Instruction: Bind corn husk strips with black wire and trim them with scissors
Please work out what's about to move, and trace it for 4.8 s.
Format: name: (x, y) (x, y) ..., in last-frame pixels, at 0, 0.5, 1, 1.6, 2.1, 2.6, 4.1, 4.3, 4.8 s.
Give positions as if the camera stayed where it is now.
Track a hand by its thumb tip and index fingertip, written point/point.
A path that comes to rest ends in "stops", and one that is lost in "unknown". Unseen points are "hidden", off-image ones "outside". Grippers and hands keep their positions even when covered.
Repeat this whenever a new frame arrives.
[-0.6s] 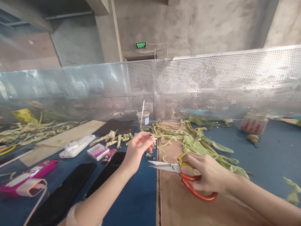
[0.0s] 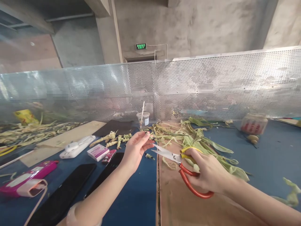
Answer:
right hand: (188, 171)/(186, 158) (188, 168)/(186, 156) (188, 171)/(183, 161) (186, 171)/(186, 169) (186, 174)/(187, 171) (183, 172)/(187, 175) (183, 173)/(187, 175) stops

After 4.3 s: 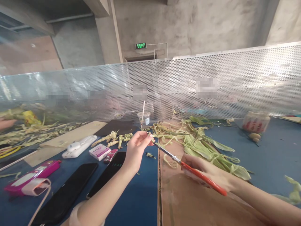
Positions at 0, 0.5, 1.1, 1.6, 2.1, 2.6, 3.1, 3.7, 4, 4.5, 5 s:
scissors with red and yellow handles: (182, 163) (182, 163) (179, 174) (183, 155) stops
small wire-bound corn husk piece: (151, 136) (151, 136) (149, 134) (146, 132) (146, 132) (149, 134) (150, 135) (145, 132) (143, 132) (145, 132) (147, 134)
left hand: (151, 137)/(150, 137) (152, 138)/(150, 137) (149, 135)/(148, 135) (147, 134)/(146, 132) (145, 134)/(146, 132) (149, 136)/(148, 135) (151, 138)/(151, 137) (145, 134)/(145, 134) (143, 133)/(142, 132) (144, 133)/(143, 133) (147, 134)/(145, 136)
right hand: (183, 171)/(188, 173) (184, 169)/(190, 173) (186, 182)/(185, 177) (185, 161)/(189, 161) (186, 166)/(186, 155) (185, 167)/(185, 155) (185, 166)/(185, 156) (186, 165)/(186, 153) stops

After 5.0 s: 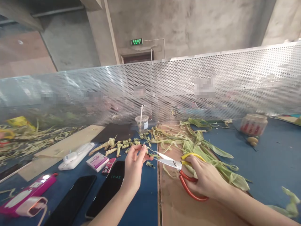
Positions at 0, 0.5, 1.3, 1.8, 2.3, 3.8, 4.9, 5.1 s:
scissors with red and yellow handles: (181, 166) (181, 168) (181, 166) (181, 166) (180, 169) (181, 170) (179, 173) (179, 172)
small wire-bound corn husk piece: (146, 148) (146, 148) (144, 149) (145, 148) (148, 149) (149, 150) (149, 152) (150, 153)
left hand: (145, 148)/(144, 149) (146, 148)/(144, 149) (143, 148)/(141, 148) (145, 148)/(144, 150) (147, 150)/(146, 151) (149, 152)/(148, 152) (150, 153)/(148, 155) (150, 153)/(148, 156)
right hand: (187, 176)/(185, 164) (188, 177)/(185, 165) (186, 174)/(186, 163) (185, 174)/(186, 162) (185, 177)/(185, 166) (184, 177)/(185, 168) (184, 179)/(184, 169) (183, 179)/(184, 170)

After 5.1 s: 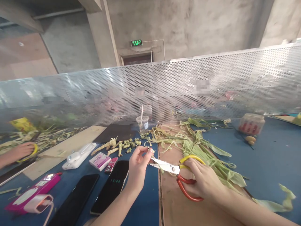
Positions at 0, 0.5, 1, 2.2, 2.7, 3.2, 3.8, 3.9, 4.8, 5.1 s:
scissors with red and yellow handles: (179, 170) (179, 185) (180, 167) (180, 168) (180, 167) (180, 167) (180, 168) (180, 168) (185, 156) (182, 156)
right hand: (183, 177)/(184, 168) (185, 185)/(183, 177) (185, 175)/(184, 164) (184, 174)/(185, 165) (184, 174)/(185, 164) (182, 175)/(184, 164) (183, 175)/(184, 165) (182, 175)/(184, 165) (186, 165)/(189, 156) (184, 163)/(188, 157)

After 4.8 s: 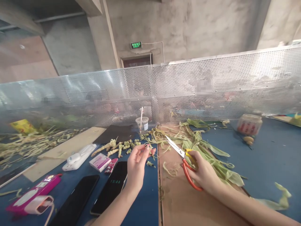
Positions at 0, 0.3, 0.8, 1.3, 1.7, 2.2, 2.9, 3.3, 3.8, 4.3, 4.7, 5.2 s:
scissors with red and yellow handles: (184, 156) (182, 156) (183, 157) (182, 158) (181, 159) (180, 160) (181, 159) (183, 157) (195, 147) (211, 140) (217, 142) (230, 147)
small wire-bound corn husk piece: (149, 148) (150, 147) (148, 149) (143, 154) (129, 145) hidden hidden hidden hidden hidden hidden hidden
left hand: (148, 150)/(148, 149) (149, 151)/(149, 149) (149, 149)/(148, 149) (145, 154)/(144, 152) (132, 145)/(129, 142) (160, 172)/(161, 174) (143, 165)/(140, 153) outside/(184, 189) unknown
right hand: (185, 166)/(188, 157) (183, 163)/(187, 158) (184, 163)/(186, 159) (183, 163)/(185, 160) (183, 165)/(185, 162) (182, 165)/(184, 161) (183, 165)/(185, 161) (185, 163)/(186, 160) (191, 145)/(192, 146) (206, 140)/(209, 140) (215, 143)/(219, 142) (231, 148)/(235, 148)

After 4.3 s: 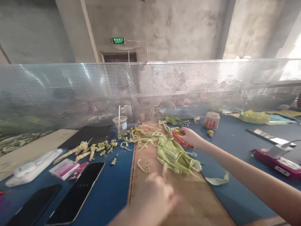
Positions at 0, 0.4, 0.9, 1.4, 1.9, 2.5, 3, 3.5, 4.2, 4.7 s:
scissors with red and yellow handles: (179, 136) (185, 137) (196, 140) (196, 143) stops
long pointed corn husk leaf: hidden hidden hidden hidden (189, 101) (138, 133) (138, 134) (140, 136) (152, 144) (160, 143)
short corn husk strip: hidden hidden (152, 125) (151, 154) hidden hidden hidden hidden hidden hidden
left hand: (169, 207)/(173, 203) (166, 151)/(168, 152) (149, 128)/(150, 128) (146, 149)/(155, 147) (151, 159)/(158, 156) (142, 148)/(144, 147) (144, 154)/(146, 152) (141, 152)/(136, 138) (153, 159)/(156, 158) (163, 157)/(166, 155)
right hand: (175, 136)/(178, 136) (184, 138)/(187, 137) (197, 141)/(200, 141) (187, 142)/(191, 142) (195, 113)/(194, 116) (145, 149)/(147, 156) (147, 151)/(148, 159) (145, 156)/(149, 166) (166, 144)/(168, 143) (167, 138)/(169, 140)

